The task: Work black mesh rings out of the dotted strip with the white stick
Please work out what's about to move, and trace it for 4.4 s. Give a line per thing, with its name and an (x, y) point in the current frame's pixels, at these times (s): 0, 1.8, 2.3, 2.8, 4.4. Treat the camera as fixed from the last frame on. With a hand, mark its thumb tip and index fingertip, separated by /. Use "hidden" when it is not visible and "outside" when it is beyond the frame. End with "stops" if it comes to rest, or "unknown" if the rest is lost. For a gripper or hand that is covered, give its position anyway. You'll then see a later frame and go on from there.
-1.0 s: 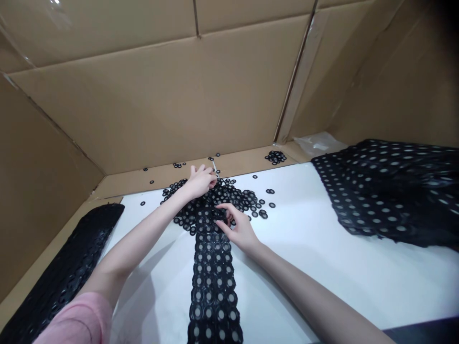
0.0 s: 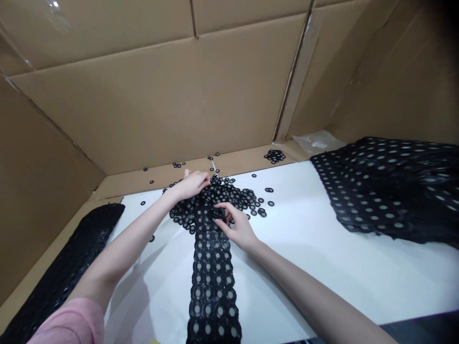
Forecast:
right hand: (218, 220)/(215, 210) (227, 230)/(228, 206) (216, 224)/(217, 203) unknown

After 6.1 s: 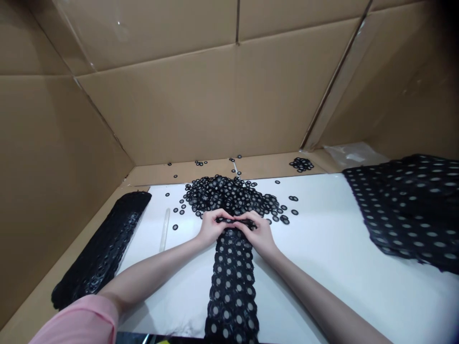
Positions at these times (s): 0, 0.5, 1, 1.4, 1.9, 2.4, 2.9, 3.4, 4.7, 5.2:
left hand: (235, 223)/(232, 221) (236, 223)/(233, 220) (238, 218)/(242, 212) (241, 219)/(241, 216) (236, 213)/(239, 219) (236, 211)/(238, 218) (240, 216)/(243, 217) (238, 213)/(239, 219) (235, 213)/(237, 214) (222, 186)/(225, 190)

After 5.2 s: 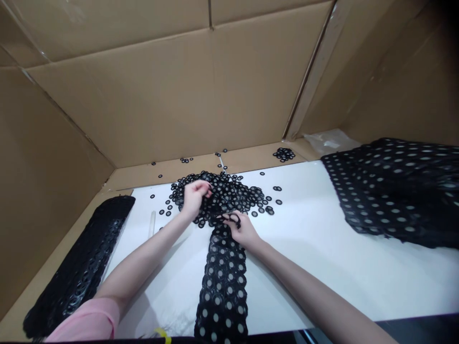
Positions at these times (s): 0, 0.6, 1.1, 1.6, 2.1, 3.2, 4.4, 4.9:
black dotted mesh strip: (224, 272) (225, 263) (224, 270) (223, 272) (223, 272) (222, 262) (223, 273) (223, 261)
left hand: (207, 184)/(210, 188) (205, 181)/(211, 175) (225, 217)/(226, 208) (218, 215)/(222, 215) (223, 213)/(224, 211) (202, 179)/(204, 178) (230, 208)/(235, 215) (204, 175)/(208, 179)
right hand: (225, 219)/(219, 221) (226, 212)/(226, 202) (227, 214)/(227, 198) (225, 218)/(223, 215) (225, 218)/(223, 209) (228, 216)/(227, 199) (227, 217)/(230, 222) (227, 215)/(231, 197)

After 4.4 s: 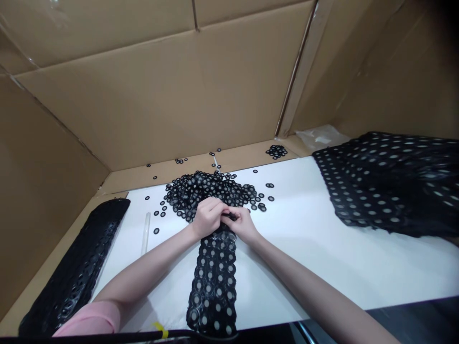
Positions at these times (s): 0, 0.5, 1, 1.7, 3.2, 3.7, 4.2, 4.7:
black dotted mesh strip: (215, 269) (217, 259) (219, 260) (219, 263) (218, 264) (218, 261) (219, 259) (220, 257)
left hand: (222, 206)/(227, 213) (197, 174)/(201, 178) (216, 209)/(217, 197) (220, 214)/(221, 209) (214, 212)/(220, 217) (213, 218)/(221, 222) (216, 220)/(223, 223) (217, 226)/(223, 227)
right hand: (220, 215)/(223, 220) (220, 213)/(224, 195) (221, 213)/(222, 202) (222, 215)/(221, 211) (223, 217)/(223, 215) (224, 220)/(224, 219) (226, 222)/(227, 222) (226, 225)/(230, 227)

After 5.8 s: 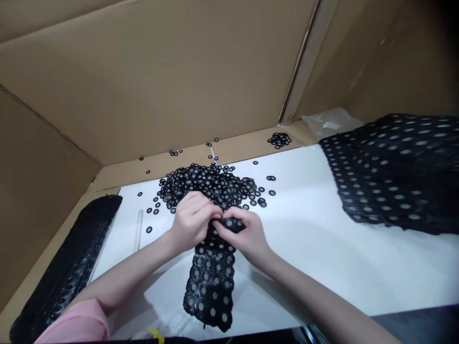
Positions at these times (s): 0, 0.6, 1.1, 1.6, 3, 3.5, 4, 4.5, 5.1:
black dotted mesh strip: (213, 268) (215, 259) (214, 261) (215, 267) (214, 261) (214, 261) (215, 256) (213, 259) (213, 263)
left hand: (217, 210)/(222, 215) (280, 140)/(276, 139) (254, 131)/(251, 132) (209, 215)/(213, 201) (209, 206)/(220, 205) (193, 187)/(202, 189) (199, 182)/(205, 181) (217, 201)/(224, 200) (225, 216)/(229, 206)
right hand: (217, 221)/(222, 226) (216, 214)/(215, 211) (217, 212)/(216, 210) (215, 216)/(216, 207) (217, 216)/(214, 196) (215, 217)/(212, 201) (219, 213)/(222, 196) (218, 213)/(219, 203) (220, 212)/(222, 212)

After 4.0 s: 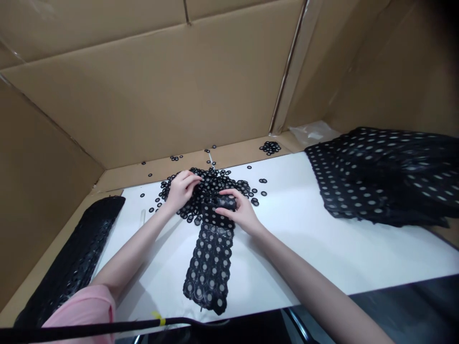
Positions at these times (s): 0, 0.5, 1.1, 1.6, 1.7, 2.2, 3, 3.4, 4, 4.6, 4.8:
left hand: (199, 182)/(204, 182) (215, 199)/(221, 198) (222, 212)/(226, 203) (222, 203)/(227, 204) (222, 202)/(226, 203) (220, 197)/(224, 201) (217, 196)/(222, 201) (218, 192)/(221, 196) (200, 174)/(203, 176) (214, 207)/(215, 200) (213, 206)/(215, 202)
right hand: (217, 209)/(220, 195) (216, 210)/(217, 202) (218, 210)/(219, 210) (219, 209)/(217, 209) (218, 208)/(218, 210) (217, 206)/(223, 211) (215, 208)/(218, 212) (216, 207)/(217, 198) (217, 205)/(212, 196) (217, 208)/(215, 198) (216, 208)/(214, 202)

